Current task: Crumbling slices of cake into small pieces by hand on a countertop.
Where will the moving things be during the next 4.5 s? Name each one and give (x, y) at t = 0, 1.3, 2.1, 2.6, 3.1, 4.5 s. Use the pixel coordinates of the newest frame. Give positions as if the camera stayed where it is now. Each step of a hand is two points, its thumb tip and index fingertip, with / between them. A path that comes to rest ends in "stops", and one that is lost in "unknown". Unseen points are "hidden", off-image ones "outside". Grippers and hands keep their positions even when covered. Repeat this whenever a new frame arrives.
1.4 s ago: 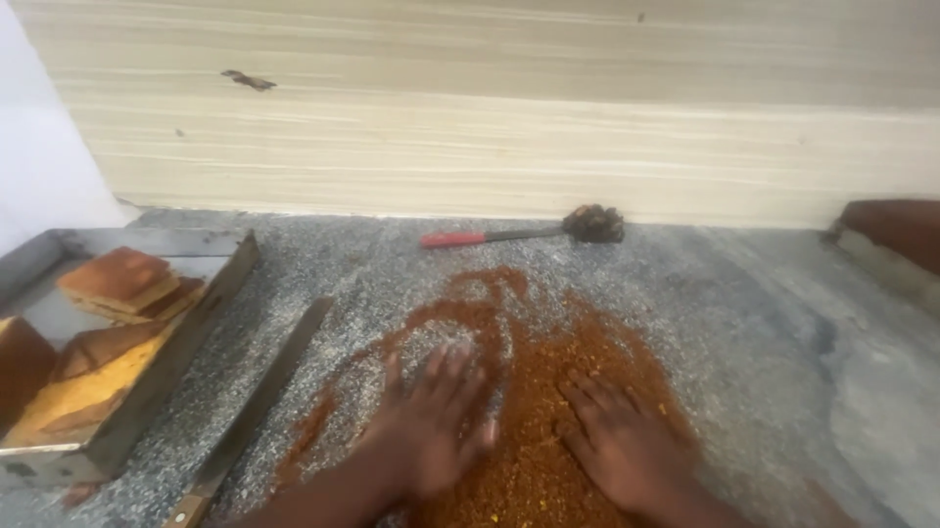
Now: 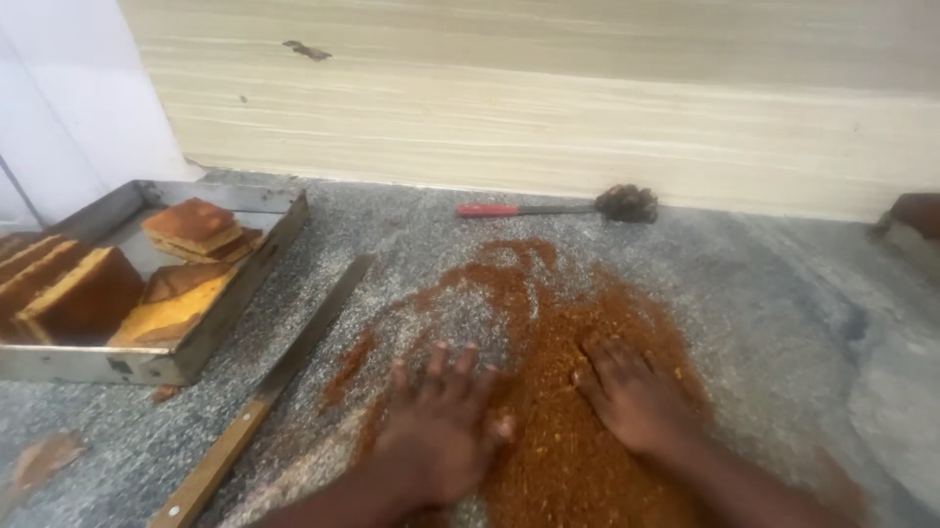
pile of brown cake crumbs: (566, 396) (549, 364) (553, 385) (554, 366) (559, 395) (543, 377)
left hand: (518, 428)/(498, 367) (501, 395)/(482, 325) (467, 508)/(459, 414) (507, 303)/(487, 268) outside/(416, 451) (459, 347)/(411, 301)

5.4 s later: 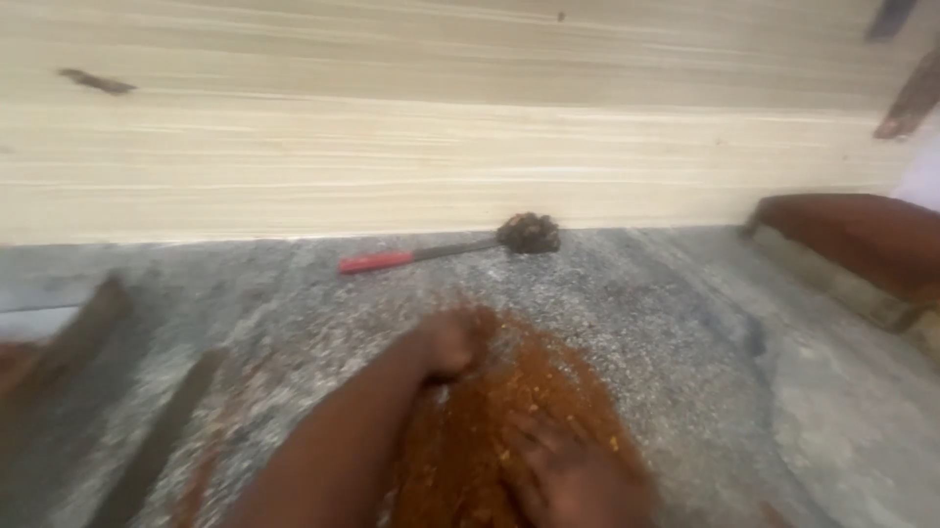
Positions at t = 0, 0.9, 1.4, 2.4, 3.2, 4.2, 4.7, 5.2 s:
pile of brown cake crumbs: (507, 418) (488, 482) (489, 467) (483, 440) (487, 502) (490, 443) outside (492, 501)
left hand: (482, 345)/(478, 341) (438, 492)/(402, 422) (430, 381)/(404, 340) (422, 432)/(388, 377) outside/(401, 486) (460, 426)/(430, 375) outside (394, 496)/(322, 435)
right hand: (510, 490)/(512, 436) (513, 497)/(507, 430) (513, 490)/(507, 429) (494, 487)/(508, 417) (493, 483)/(503, 412) (498, 458)/(507, 404) outside (603, 435)/(630, 396)

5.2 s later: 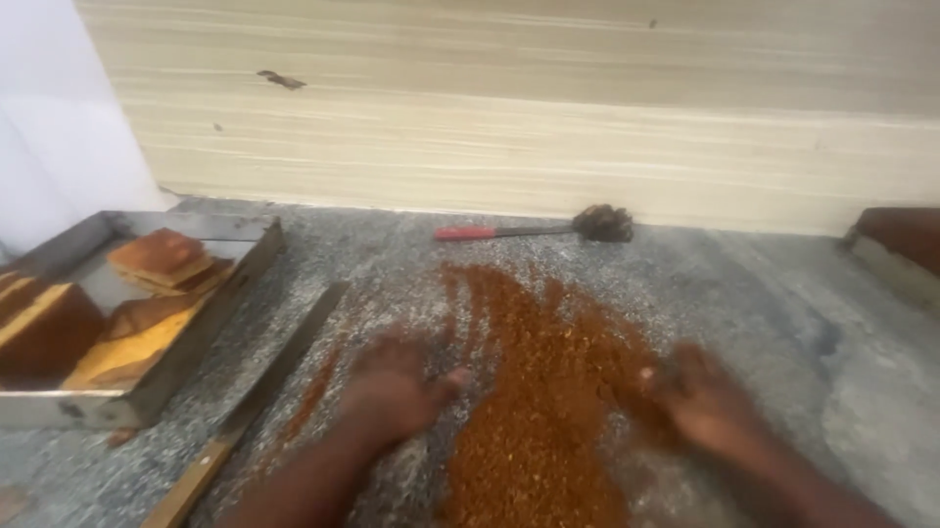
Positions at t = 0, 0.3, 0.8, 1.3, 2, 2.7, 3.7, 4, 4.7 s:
pile of brown cake crumbs: (540, 403) (545, 376) (542, 412) (554, 459) (543, 455) (531, 455) (524, 424) (520, 426) (508, 386)
left hand: (470, 373)/(420, 332) (476, 286)/(444, 271) (558, 356)/(537, 329) outside/(531, 416) outside/(676, 429) outside/(502, 456) (444, 454)/(396, 364) (526, 424)/(512, 374) (530, 355)/(496, 336)
right hand: (640, 374)/(672, 354) (591, 310)/(604, 306) (554, 355)/(540, 347) (575, 458)/(583, 398) (796, 494)/(803, 452) (592, 402)/(596, 362) (605, 400)/(617, 361) (526, 403)/(535, 378) (543, 435)/(526, 377)

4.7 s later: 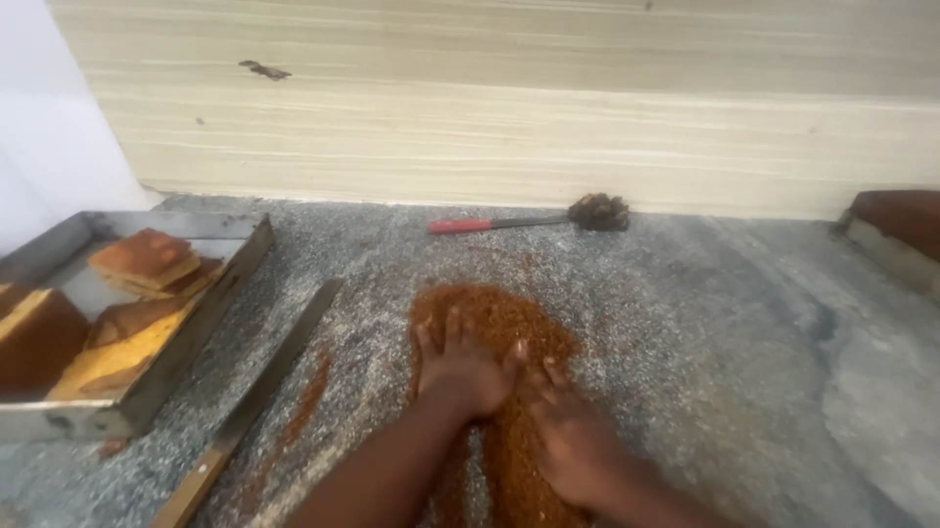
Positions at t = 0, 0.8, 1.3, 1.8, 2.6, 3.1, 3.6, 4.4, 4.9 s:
pile of brown cake crumbs: (502, 389) (505, 412) (500, 419) (487, 396) (503, 373) (510, 414) (492, 371) (515, 381) (495, 390)
left hand: (523, 357)/(487, 336) (526, 386)/(493, 338) (500, 384)/(470, 332) outside/(505, 453) (485, 306)/(487, 307) (507, 489)/(486, 397) (506, 372)/(499, 335) (503, 277)/(501, 302) (468, 498)/(430, 407)
right hand: (540, 437)/(521, 377) (525, 431)/(529, 395) (521, 432)/(524, 377) (529, 439)/(525, 388) (504, 328)/(517, 308) (567, 486)/(566, 416) (522, 373)/(510, 338) (544, 265)/(542, 292) (556, 421)/(571, 367)

